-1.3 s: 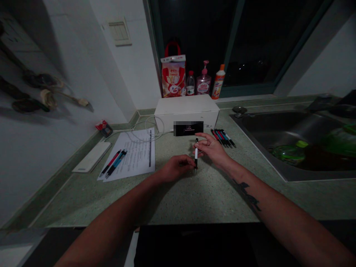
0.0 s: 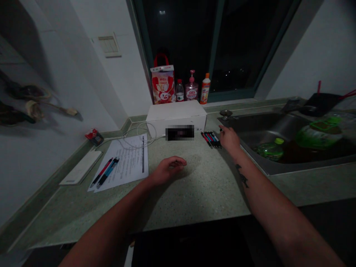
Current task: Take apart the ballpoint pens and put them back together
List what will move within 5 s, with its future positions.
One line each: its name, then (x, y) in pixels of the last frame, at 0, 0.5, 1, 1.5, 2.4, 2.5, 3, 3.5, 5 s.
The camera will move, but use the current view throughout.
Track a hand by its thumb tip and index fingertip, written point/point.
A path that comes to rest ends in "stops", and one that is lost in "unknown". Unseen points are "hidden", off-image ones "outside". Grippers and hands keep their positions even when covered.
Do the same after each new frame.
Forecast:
white ballpoint pen with black grip: (221, 130) (216, 137) (217, 138) stops
light blue ballpoint pen (barrel): (110, 169) (110, 169) (111, 169) (111, 169) (183, 151) (183, 152) (182, 153) (181, 155) (197, 137)
black pen grip section: (103, 180) (103, 180) hidden hidden (176, 152) (175, 153) (175, 155) (174, 156) (181, 168)
left hand: (183, 167)/(185, 165) (180, 162)/(180, 159) (119, 162)/(118, 159) (106, 175)/(104, 175) (177, 153)/(179, 151) (176, 154)/(178, 153) (174, 155)/(177, 156) (176, 157)/(178, 155) (181, 171)/(183, 170)
right hand: (222, 132)/(220, 126) (220, 138)/(218, 136) (216, 134)/(215, 131) (200, 140)/(198, 138) (186, 152)/(182, 151) (186, 152)/(183, 152) (184, 154)/(181, 153) (183, 156)/(181, 155) (197, 136)/(192, 134)

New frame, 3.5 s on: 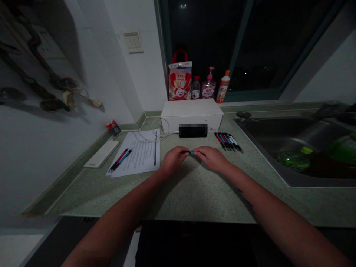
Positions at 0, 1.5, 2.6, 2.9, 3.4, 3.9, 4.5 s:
light blue ballpoint pen (barrel): (193, 153) (211, 137) (192, 149) (204, 137) (197, 150) stops
black pen grip section: (186, 153) (192, 166) (191, 166) (191, 166) (191, 166) (192, 166) (187, 156)
thin white ink refill: hidden (202, 167) (202, 166) (202, 166) (202, 166) (201, 166) (193, 156)
left hand: (187, 154)/(189, 153) (191, 168)/(193, 168) (186, 148)/(185, 148) (187, 155)/(188, 155) (188, 159)/(189, 157) (192, 169)/(193, 166) (187, 158)/(189, 157)
right hand: (194, 154)/(192, 153) (211, 135)/(206, 133) (197, 151)/(195, 149) (201, 141)/(203, 142) (203, 152)/(201, 150) (197, 158)/(198, 160) (197, 157)/(194, 157)

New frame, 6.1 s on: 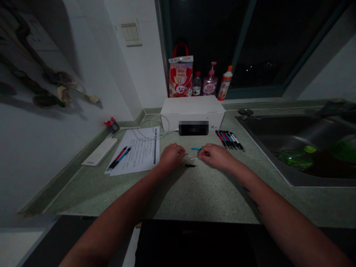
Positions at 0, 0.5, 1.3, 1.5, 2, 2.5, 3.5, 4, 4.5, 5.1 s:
black pen grip section: (190, 165) (190, 156) (191, 152) (192, 151) (195, 151) (195, 165) stops
thin white ink refill: (194, 158) (194, 158) (194, 158) (194, 158) (194, 158) (194, 158) (194, 158) (194, 158) (195, 157) (197, 150)
left hand: (184, 154)/(185, 152) (188, 157)/(189, 157) (187, 153)/(188, 155) (187, 153)/(188, 154) (186, 153)/(188, 154) (181, 159)/(186, 160) (181, 152)/(184, 154) (183, 153)/(184, 154) (183, 153)/(184, 154) (183, 151)/(187, 149)
right hand: (201, 157)/(200, 158) (195, 158)/(195, 157) (194, 151)/(194, 155) (193, 151)/(192, 154) (195, 153)/(194, 151) (197, 167)/(194, 164) (202, 156)/(200, 158) (202, 156)/(200, 158) (203, 157)/(202, 159) (203, 151)/(199, 151)

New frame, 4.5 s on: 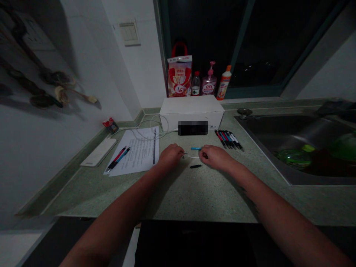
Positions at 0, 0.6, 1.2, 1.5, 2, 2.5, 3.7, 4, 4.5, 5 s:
black pen grip section: (196, 166) (196, 166) (196, 166) (196, 166) (196, 166) (193, 160) (193, 151) stops
thin white ink refill: (194, 157) (196, 149) (192, 152) (193, 155) (193, 158) hidden hidden hidden hidden hidden
left hand: (182, 153)/(184, 154) (182, 151)/(186, 149) (184, 153)/(190, 152) (187, 156)/(192, 154) (188, 158)/(189, 156) (184, 156)/(186, 156) (190, 154)/(189, 152) stops
right hand: (202, 157)/(202, 159) (202, 151)/(198, 151) (198, 151)/(194, 152) (196, 155)/(193, 156) (202, 156)/(199, 157) (197, 162)/(197, 162) (195, 152)/(194, 154) (195, 151)/(195, 155) (194, 154)/(194, 151) (196, 151)/(197, 159)

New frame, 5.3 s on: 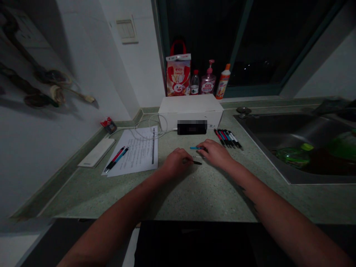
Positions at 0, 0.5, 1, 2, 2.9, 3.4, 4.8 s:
light blue ballpoint pen (barrel): (195, 148) (196, 148) (192, 151) (201, 139) (199, 143) (205, 140) (198, 145)
black pen grip section: (196, 162) (196, 163) (196, 163) (196, 163) (196, 163) (196, 163) (181, 149)
thin white ink refill: (196, 156) (196, 156) (196, 156) (200, 157) (189, 145) hidden (190, 147)
left hand: (190, 163)/(192, 162) (186, 156)/(188, 156) (184, 151)/(184, 152) (189, 156)/(191, 158) (181, 146)/(186, 145) (196, 168)/(198, 163) (182, 151)/(187, 148)
right hand: (199, 150)/(197, 149) (202, 149)/(200, 149) (198, 152)/(197, 151) (203, 145)/(201, 141) (204, 144)/(201, 144) (204, 140)/(203, 140) (202, 146)/(197, 144)

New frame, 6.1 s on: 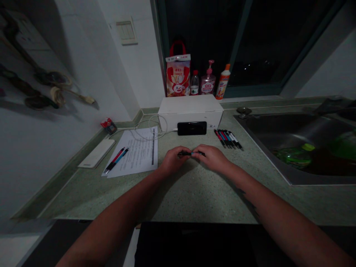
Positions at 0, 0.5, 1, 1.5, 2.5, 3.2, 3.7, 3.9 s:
black pen grip section: (186, 154) (189, 152) (189, 151) (190, 150) (188, 149) (199, 165) (198, 164) (197, 161)
left hand: (190, 157)/(190, 153) (189, 152)/(186, 151) (188, 150)/(185, 149) (187, 150)/(185, 149) (185, 148)/(183, 149) (203, 174)/(194, 171) (202, 173)/(194, 170) (201, 170)/(194, 168)
right hand: (193, 155)/(192, 155) (193, 154)/(193, 153) (194, 153)/(194, 152) (194, 152)/(194, 151) (196, 150)/(196, 151) (197, 145)/(198, 140) (197, 144)/(199, 139) (194, 148)/(195, 134)

